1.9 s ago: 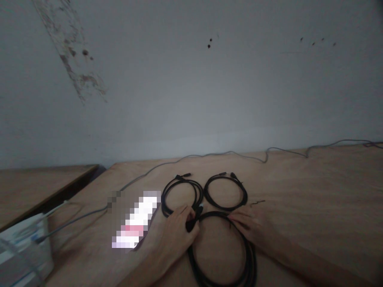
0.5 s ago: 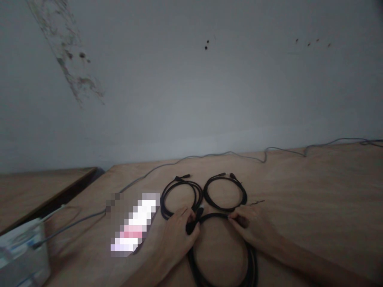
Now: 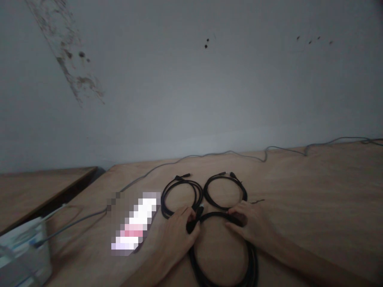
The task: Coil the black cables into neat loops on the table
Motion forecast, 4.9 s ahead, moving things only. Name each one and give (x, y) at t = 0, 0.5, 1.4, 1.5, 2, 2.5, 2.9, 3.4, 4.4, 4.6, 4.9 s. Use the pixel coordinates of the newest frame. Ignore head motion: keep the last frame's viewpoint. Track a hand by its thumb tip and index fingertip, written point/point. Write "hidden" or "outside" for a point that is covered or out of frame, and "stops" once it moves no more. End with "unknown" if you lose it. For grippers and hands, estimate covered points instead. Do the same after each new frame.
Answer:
thin black twist tie: (229, 213) (230, 214) (231, 215) (230, 215) (230, 215) (229, 214) (229, 215) (230, 217) (232, 218) stops
right hand: (229, 220)/(229, 218) (230, 218)/(232, 219) (231, 221)/(231, 220) (231, 219)/(231, 220) (232, 219)/(232, 219) (230, 221)/(229, 219) (233, 219)/(228, 218) (234, 221)/(230, 222) (239, 222)/(232, 227) stops

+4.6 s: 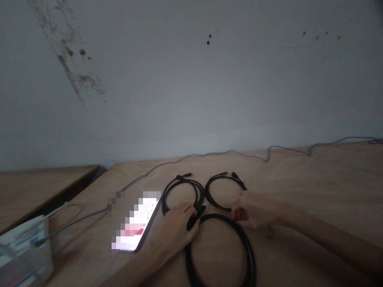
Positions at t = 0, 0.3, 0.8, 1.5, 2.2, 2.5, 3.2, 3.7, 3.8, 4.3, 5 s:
large thick black cable coil: (220, 252) (222, 250) (224, 247) (224, 244) (224, 247) stops
thin black twist tie: (234, 219) (236, 220) (234, 213) (234, 214) (231, 213) stops
right hand: (242, 224)/(237, 229) (241, 223)/(236, 227) (239, 215)/(238, 222) (238, 215)/(235, 220) (235, 217)/(234, 216) (232, 213)/(234, 216) (241, 217)/(231, 218) (233, 211)/(231, 213) (233, 208)/(231, 211) (235, 213)/(235, 215) (226, 209)/(235, 219)

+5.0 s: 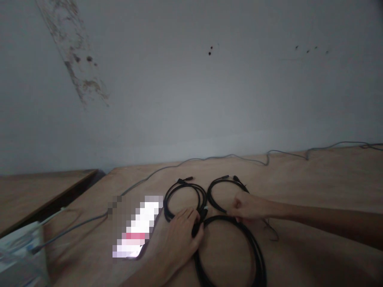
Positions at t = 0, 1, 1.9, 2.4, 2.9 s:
right hand: (230, 213)/(240, 223) (242, 220)/(236, 220) (240, 211)/(238, 212) (240, 223)/(242, 225) (243, 221)/(243, 222)

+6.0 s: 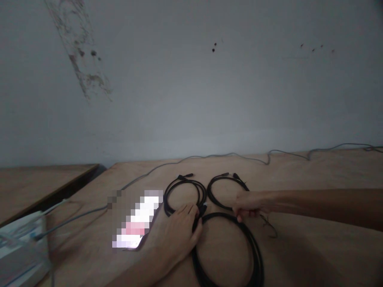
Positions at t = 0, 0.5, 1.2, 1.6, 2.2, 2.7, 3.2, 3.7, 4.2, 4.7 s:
large thick black cable coil: (227, 251) (228, 250) (227, 252) (227, 249) (226, 246) (234, 247) (227, 246) (225, 246) (219, 252) (225, 255)
thin black twist tie: hidden (236, 214) (235, 215) (232, 208) (227, 206) (212, 211) (203, 211) hidden hidden hidden
thin black twist tie: hidden hidden hidden hidden hidden (259, 202) (255, 201) (253, 201) (250, 203) (249, 207)
left hand: (200, 219)/(201, 217) (200, 219)/(201, 218) (199, 219)/(200, 218) (198, 219)/(197, 220) (195, 220)/(192, 221) (204, 222)/(196, 227) (197, 229)/(191, 238) (204, 218)/(205, 207) (203, 222)/(190, 228) (206, 224)/(193, 232)

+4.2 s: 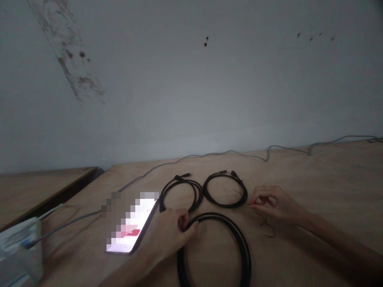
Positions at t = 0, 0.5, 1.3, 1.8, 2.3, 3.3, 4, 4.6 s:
large thick black cable coil: (214, 254) (220, 257) (212, 256) (215, 250) (215, 243) (219, 249) stops
thin black twist tie: (246, 203) (245, 207) (238, 207) (240, 216) (240, 217) (238, 219) (236, 219) (228, 221)
left hand: (198, 224)/(185, 230) (201, 225)/(188, 234) (194, 230)/(186, 231) (194, 221)/(188, 224) (193, 214)/(186, 222) (194, 225)/(196, 214) (190, 225)/(194, 215) (193, 222)/(195, 216)
right hand: (251, 204)/(252, 209) (250, 206)/(251, 211) (250, 209)/(240, 218) (248, 214)/(247, 221) unknown

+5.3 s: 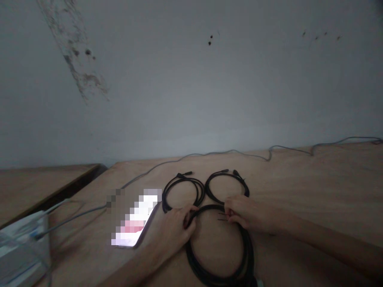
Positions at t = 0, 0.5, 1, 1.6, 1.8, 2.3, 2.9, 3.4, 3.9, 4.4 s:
thin black twist tie: (226, 218) (227, 217) (229, 207) (230, 206) (230, 206) (232, 207) stops
right hand: (231, 219)/(230, 220) (229, 220)/(231, 218) (230, 209)/(225, 204) (232, 209)/(228, 211) (232, 210)/(228, 214) (234, 210)/(231, 208) (236, 213)/(232, 209) (236, 211)/(231, 213) (234, 209)/(232, 214) (236, 211)/(237, 217)

